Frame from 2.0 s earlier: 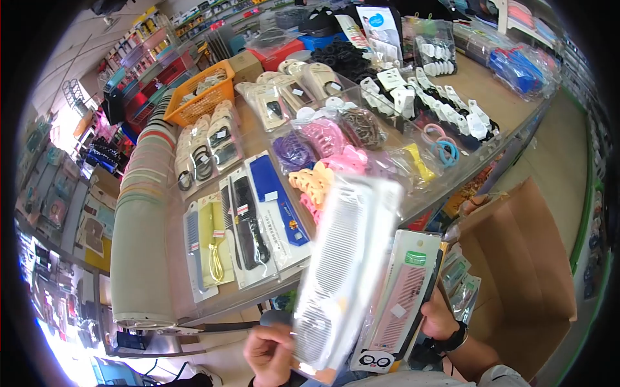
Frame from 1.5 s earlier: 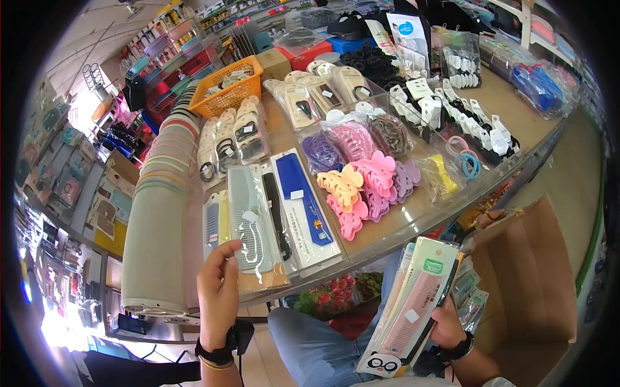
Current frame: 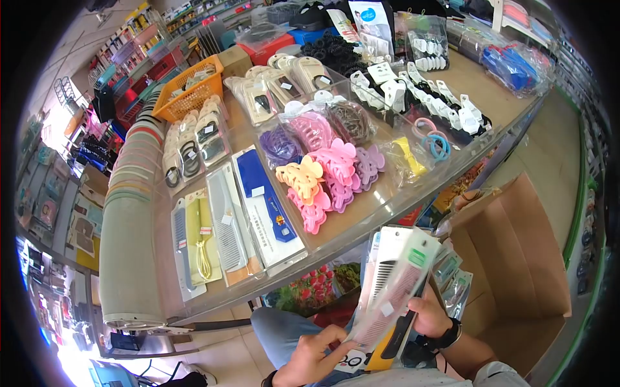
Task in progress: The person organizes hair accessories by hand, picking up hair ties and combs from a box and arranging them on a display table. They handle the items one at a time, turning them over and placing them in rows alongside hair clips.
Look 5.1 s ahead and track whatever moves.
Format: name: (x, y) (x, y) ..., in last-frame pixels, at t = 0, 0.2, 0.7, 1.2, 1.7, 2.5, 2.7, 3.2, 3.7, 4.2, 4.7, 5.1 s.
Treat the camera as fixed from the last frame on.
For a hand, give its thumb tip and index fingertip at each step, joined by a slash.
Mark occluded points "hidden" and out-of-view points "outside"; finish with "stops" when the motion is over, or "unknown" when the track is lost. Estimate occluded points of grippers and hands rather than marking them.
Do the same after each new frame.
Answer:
pink comb in panda pack: (389, 300) (352, 280) (185, 230) (208, 232) (204, 236) stops
black comb on white card: (383, 276) (383, 293) (376, 298) (376, 296) (379, 296) (373, 295) (373, 296) (307, 282) (163, 243) (170, 243) (168, 247) (175, 249)
black comb on yellow card: (397, 337) (406, 305) (404, 305) (402, 304) (404, 302) (398, 299) (399, 300) (398, 300) (394, 302) stops
left hand: (353, 346)/(346, 342) (316, 337)/(313, 336) (168, 269)/(170, 263) (212, 283)/(211, 262) (218, 285)/(209, 262) (366, 338)/(353, 323) (360, 341)/(349, 330) (285, 331)/(282, 323) (151, 284)/(142, 252) (188, 281)/(184, 261) (197, 283)/(186, 269) (294, 343)/(279, 322)
right hand: (408, 303)/(395, 275) (409, 301)/(395, 273) (410, 301)/(393, 274) (409, 298)/(391, 273) (410, 299)/(393, 275) (393, 304)/(388, 280) stops

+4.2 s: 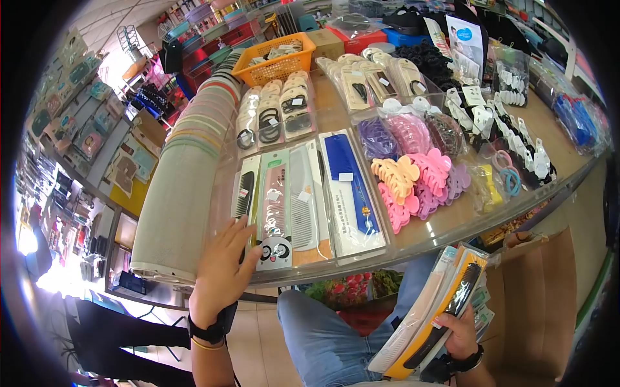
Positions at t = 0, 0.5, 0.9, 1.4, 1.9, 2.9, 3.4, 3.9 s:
black comb on yellow card: (444, 315) (444, 315) (443, 314) (445, 312) (442, 315) (229, 200) (243, 211) (242, 214)
pale blue comb in clear pack: hidden hidden hidden hidden (444, 340) (446, 311) (446, 311) hidden
beige comb in white sleeve: (414, 310) (414, 311) (415, 309) (426, 302) (427, 297) (418, 311) (417, 311) hidden
left hand: (250, 249)/(250, 227) (260, 254)/(247, 235) (353, 337)/(349, 313) (417, 366)/(409, 344) (406, 357)/(399, 351) (216, 239)/(211, 225) (236, 248)/(238, 235) (257, 263)/(247, 249)

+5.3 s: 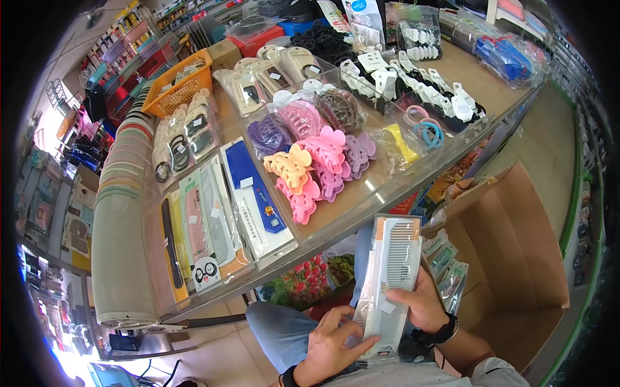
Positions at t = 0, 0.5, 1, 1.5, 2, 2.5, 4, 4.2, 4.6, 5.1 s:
pale blue comb in clear pack: (392, 288) (372, 285) (225, 247) (187, 227) (195, 228) stops
beige comb in white sleeve: hidden hidden (351, 298) (347, 297) (347, 298) (351, 296) (161, 243) (141, 237) (157, 236) (149, 241)
beige comb in white sleeve with price sticker: hidden hidden (384, 299) (384, 297) (384, 296) (386, 298) (386, 280) (383, 282) stops
left hand: (373, 337)/(357, 334) (338, 334)/(334, 333) (211, 323)/(211, 328) (172, 266)/(167, 249) (205, 288)/(204, 264) (322, 342)/(312, 321) (189, 301)/(150, 267) (156, 273)/(132, 250) (176, 273)/(167, 251) (185, 283)/(171, 267)
right hand: (389, 295)/(390, 262) (398, 291)/(382, 267) (384, 299)/(376, 271) (384, 298)/(375, 270) (382, 300)/(374, 268) (383, 305)/(378, 272) (382, 279)/(382, 254) (378, 279)/(378, 255) (377, 277)/(379, 253) (373, 278)/(377, 254)

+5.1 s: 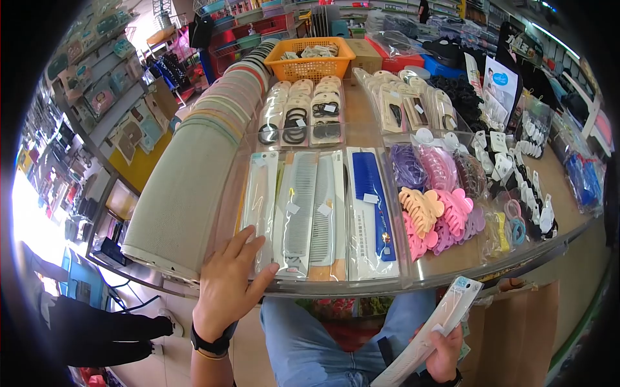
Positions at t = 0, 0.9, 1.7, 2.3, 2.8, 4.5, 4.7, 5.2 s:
beige comb in white sleeve with price sticker: (433, 334) (438, 330) (316, 228) (282, 213) stops
bunch of pink combs in panda packs: hidden hidden hidden hidden hidden (447, 356) (448, 358) (459, 366)
left hand: (268, 267)/(257, 242) (341, 340)/(333, 317) (278, 301)/(280, 273) (254, 244)/(255, 218) (314, 289)/(305, 252) (381, 244)/(364, 226) (391, 247)/(374, 230) (404, 254)/(384, 235)
right hand: (436, 331)/(442, 312) (444, 329)/(450, 307) (431, 325)/(427, 314) (419, 324)/(417, 320) (448, 319)/(448, 316) (450, 349)/(450, 352) (451, 352)/(451, 352) (466, 359)/(464, 359)

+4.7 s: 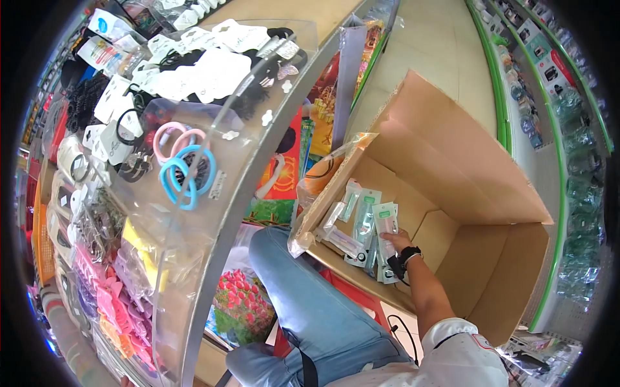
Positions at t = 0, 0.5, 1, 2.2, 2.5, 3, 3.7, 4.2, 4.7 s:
small purple comb pack with pink header: (342, 239) (342, 239) (342, 239) (345, 230) (346, 227) (343, 279) outside outside outside
small blue comb pack: hidden (372, 257) hidden hidden (373, 267) (348, 349) hidden hidden hidden
teal comb in panda pack: (364, 225) (364, 225) hidden hidden (365, 222) (380, 228) (208, 383) (235, 340) (229, 346)
bunch of pink combs in panda packs: (387, 240) (406, 235) (363, 226) (358, 218) (384, 211) (420, 234) outside (252, 342) (247, 349)
right hand: (381, 235)/(383, 231) (404, 225)/(404, 223) (359, 234)/(371, 226) (353, 227)/(357, 220) (378, 224)/(379, 215) (410, 269)/(396, 229) outside/(220, 375) (281, 369)/(253, 338) (268, 375)/(245, 339)

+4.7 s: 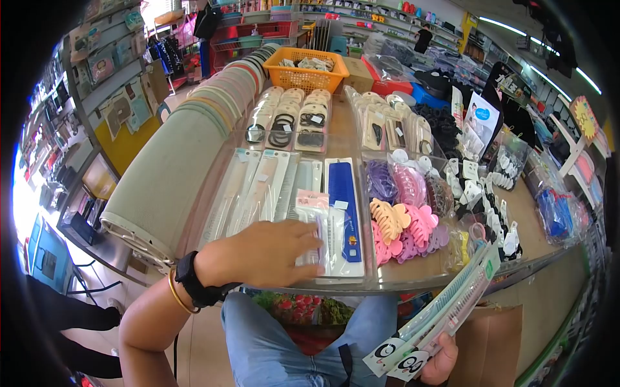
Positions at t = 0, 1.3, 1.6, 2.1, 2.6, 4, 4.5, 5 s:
small blue comb pack: hidden (328, 299) (351, 213) (346, 236) stops
teal comb in panda pack: (431, 310) (478, 306) (476, 304) (471, 305) (417, 309) (228, 192) (229, 196) (229, 204)
bunch of pink combs in panda packs: (453, 315) (491, 314) (487, 314) (480, 318) (441, 314) (399, 321) (396, 322) (392, 323)
left hand: (316, 272)/(318, 241) (319, 257)/(325, 250) (356, 170)/(353, 167) (354, 228)/(359, 208) (377, 354)/(377, 329) (213, 201)/(211, 171) (251, 250)/(247, 224) (269, 296)/(260, 265)
right hand: (442, 334)/(437, 315) (489, 327)/(488, 302) (483, 328)/(481, 305) (476, 331)/(472, 308) (413, 355)/(417, 320) (377, 355)/(386, 331) (375, 357)/(383, 334) (373, 358)/(379, 332)

